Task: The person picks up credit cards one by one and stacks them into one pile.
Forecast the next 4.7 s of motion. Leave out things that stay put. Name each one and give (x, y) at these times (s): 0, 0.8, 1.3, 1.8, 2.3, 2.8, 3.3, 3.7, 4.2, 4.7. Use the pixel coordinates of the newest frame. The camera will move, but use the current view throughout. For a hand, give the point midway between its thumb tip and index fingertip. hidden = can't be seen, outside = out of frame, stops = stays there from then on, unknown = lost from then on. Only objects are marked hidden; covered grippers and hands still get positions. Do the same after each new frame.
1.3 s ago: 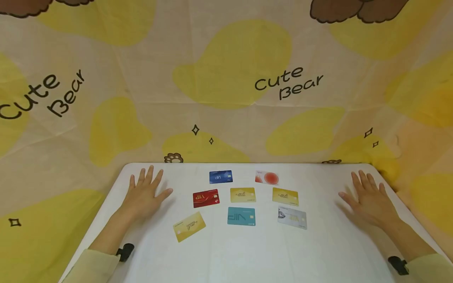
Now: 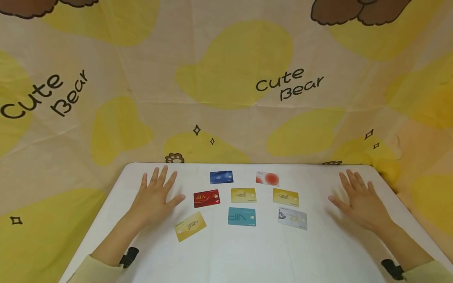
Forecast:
left hand: (177, 185) (187, 189) (195, 191) (204, 197) (214, 204) (222, 210) (225, 214) (226, 216) (227, 217) (228, 220)
right hand: (335, 186) (318, 186) (304, 191) (285, 199) (271, 203) (261, 210) (254, 217) (251, 218) stops

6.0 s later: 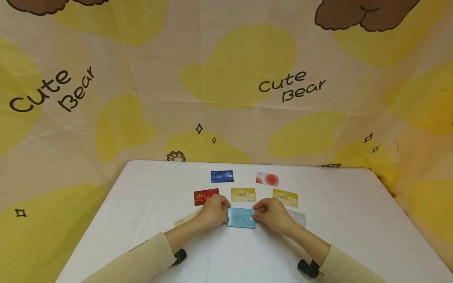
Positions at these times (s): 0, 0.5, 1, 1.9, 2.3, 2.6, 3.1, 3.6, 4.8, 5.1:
teal VIP card: (241, 218) (243, 221) (244, 233) (246, 244) stops
left hand: (228, 215) (230, 219) (231, 232) (232, 241) (232, 241) (232, 241) (232, 241) (232, 241) (211, 223) (204, 216)
right hand: (251, 215) (253, 218) (254, 231) (255, 241) (256, 243) (256, 243) (256, 243) (255, 241) (247, 217) (241, 211)

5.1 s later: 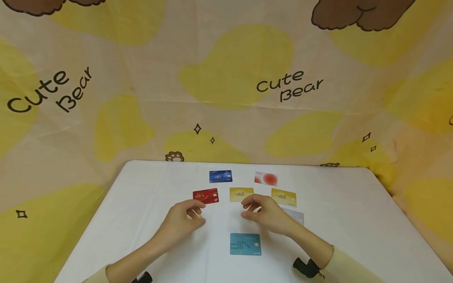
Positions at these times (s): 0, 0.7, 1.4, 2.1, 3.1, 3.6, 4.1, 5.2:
left hand: (202, 216) (178, 211) (170, 217) (170, 225) (173, 231) (174, 231) (173, 231) (172, 224)
right hand: (239, 211) (221, 207) (209, 209) (197, 216) (194, 220) (195, 219) (195, 220) (196, 214)

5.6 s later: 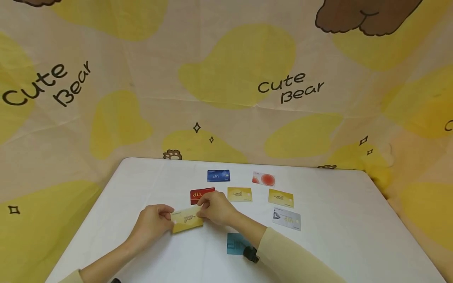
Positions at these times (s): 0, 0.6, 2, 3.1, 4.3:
gold credit card: (187, 219) (192, 216) (220, 217) (236, 226) (243, 239)
left hand: (170, 221) (175, 216) (204, 214) (221, 223) (229, 236)
right hand: (195, 212) (201, 211) (229, 213) (245, 223) (252, 237)

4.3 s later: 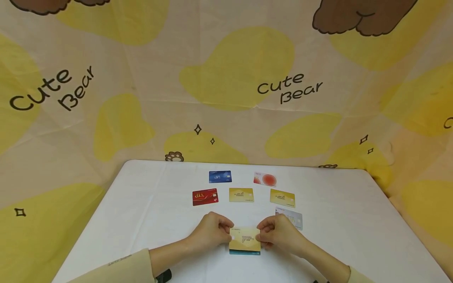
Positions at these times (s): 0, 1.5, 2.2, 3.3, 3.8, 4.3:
left hand: (231, 236) (229, 240) (228, 240) (229, 230) (234, 216) (247, 207)
right hand: (254, 236) (253, 242) (253, 243) (258, 236) (268, 229) (280, 223)

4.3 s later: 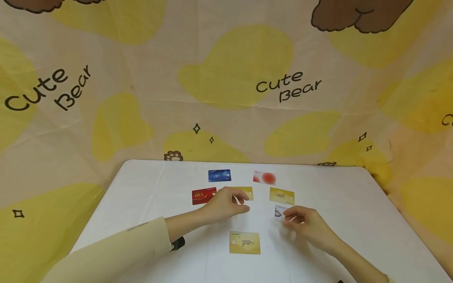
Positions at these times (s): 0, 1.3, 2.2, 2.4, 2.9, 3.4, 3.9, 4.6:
left hand: (247, 206) (272, 204) (274, 209) (275, 210) stops
right hand: (280, 222) (303, 216) (300, 217) stops

